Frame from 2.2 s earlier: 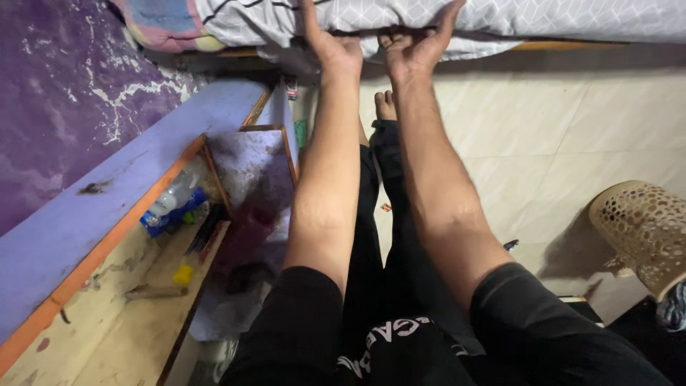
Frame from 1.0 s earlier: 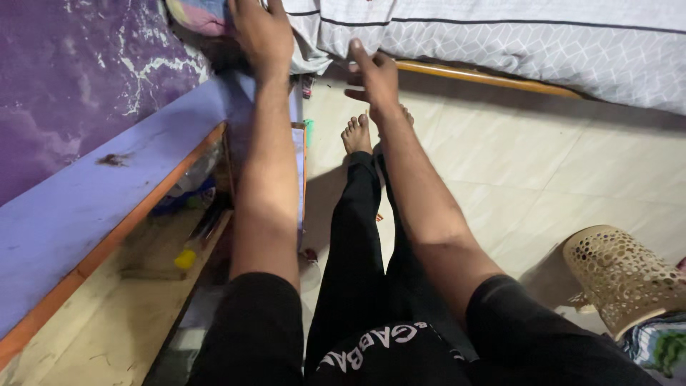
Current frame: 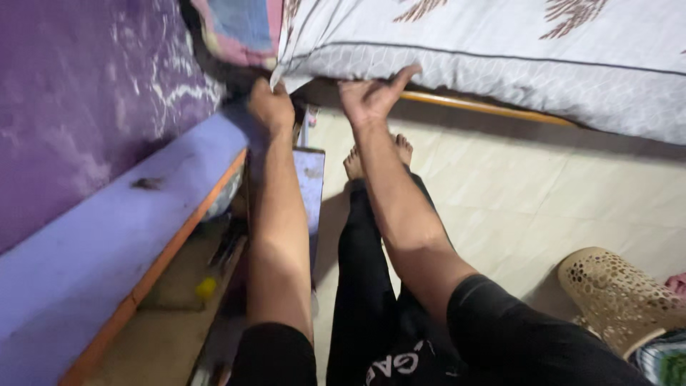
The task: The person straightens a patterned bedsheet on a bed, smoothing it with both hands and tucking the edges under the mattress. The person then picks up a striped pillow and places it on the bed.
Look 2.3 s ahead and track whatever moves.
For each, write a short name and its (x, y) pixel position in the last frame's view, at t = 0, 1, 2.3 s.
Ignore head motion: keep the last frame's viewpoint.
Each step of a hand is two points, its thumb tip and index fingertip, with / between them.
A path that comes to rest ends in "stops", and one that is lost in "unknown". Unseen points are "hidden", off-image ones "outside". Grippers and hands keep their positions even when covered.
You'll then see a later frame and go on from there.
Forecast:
white leaf-patterned bedsheet: (482, 45) (505, 32) outside
left hand: (281, 76)/(274, 83) (280, 48)/(270, 62) outside
right hand: (417, 67)/(379, 45) (431, 63)/(396, 56) outside

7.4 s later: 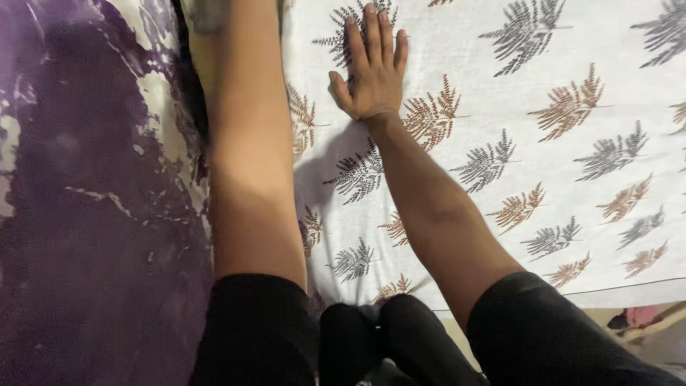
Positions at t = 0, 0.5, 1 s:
white leaf-patterned bedsheet: (493, 139) (486, 130) (503, 92)

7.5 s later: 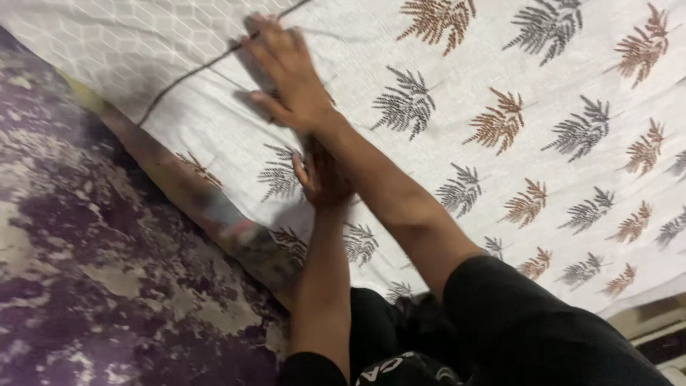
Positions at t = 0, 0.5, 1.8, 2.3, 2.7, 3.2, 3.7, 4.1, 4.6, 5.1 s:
white leaf-patterned bedsheet: (450, 145) (444, 138) (487, 201) (489, 229) (523, 258) outside stops
left hand: (348, 159)/(323, 137) (353, 157)/(328, 130) (400, 201)/(377, 177) (445, 234)/(434, 221) (482, 283)/(467, 263) outside outside outside outside outside
right hand: (249, 95)/(248, 37) (385, 125)/(389, 83) (455, 226)/(469, 191) (456, 224)/(468, 190) (466, 250)/(470, 215) outside outside outside outside outside

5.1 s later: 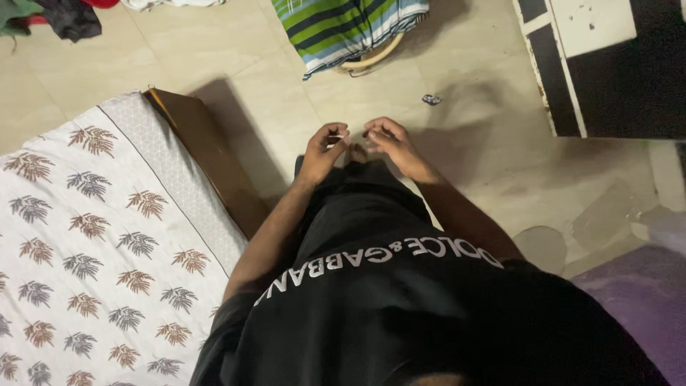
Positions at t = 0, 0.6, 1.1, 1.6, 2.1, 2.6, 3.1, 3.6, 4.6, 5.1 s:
green striped pillow: (348, 24) (348, 24) (339, 31) outside (302, 55) (299, 188) (287, 246) (216, 285) (180, 307) (187, 308)
left hand: (346, 143)/(344, 131) (360, 46)/(358, 41) (368, 29)/(362, 28) outside (355, 98)/(344, 100) (353, 191)/(337, 204) (323, 241)/(315, 257) (230, 285)/(226, 300) outside (173, 383)/outside
right hand: (373, 134)/(367, 130) (381, 23)/(383, 25) outside outside (310, 97)/(329, 102) (399, 253)/(356, 295) (198, 278)/(200, 295) (130, 264)/(149, 278) (98, 301)/(102, 309) (131, 335)/(106, 337)

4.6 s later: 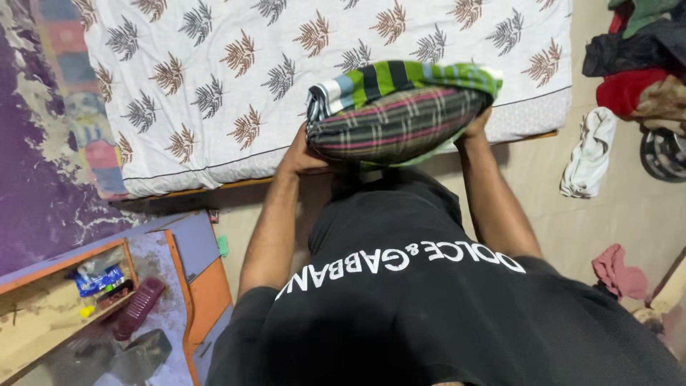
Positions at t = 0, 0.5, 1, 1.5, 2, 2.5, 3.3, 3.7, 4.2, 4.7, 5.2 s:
green striped pillow: (397, 113) (391, 110) (396, 129) (388, 103) (371, 105) (380, 135) (394, 64) (395, 64) (404, 44) (420, 107) (395, 88)
left hand: (337, 164)/(339, 120) (349, 106)/(346, 92) (328, 153)/(330, 138) (336, 135)/(326, 128) (318, 114)/(307, 109) (343, 152)/(326, 124) (301, 163)/(297, 106) (364, 101)/(350, 85) (363, 123)/(338, 90) (364, 130)/(342, 98) (355, 127)/(345, 92)
right hand: (483, 81)/(467, 71) (433, 97)/(443, 69) (458, 104)/(470, 89) (452, 77)/(451, 68) (443, 89)/(444, 86) (447, 98)/(427, 120) (448, 131)/(467, 74) (454, 71)/(450, 74) (466, 92)/(477, 63) (485, 80)/(465, 67) (550, 67)/(514, 47)

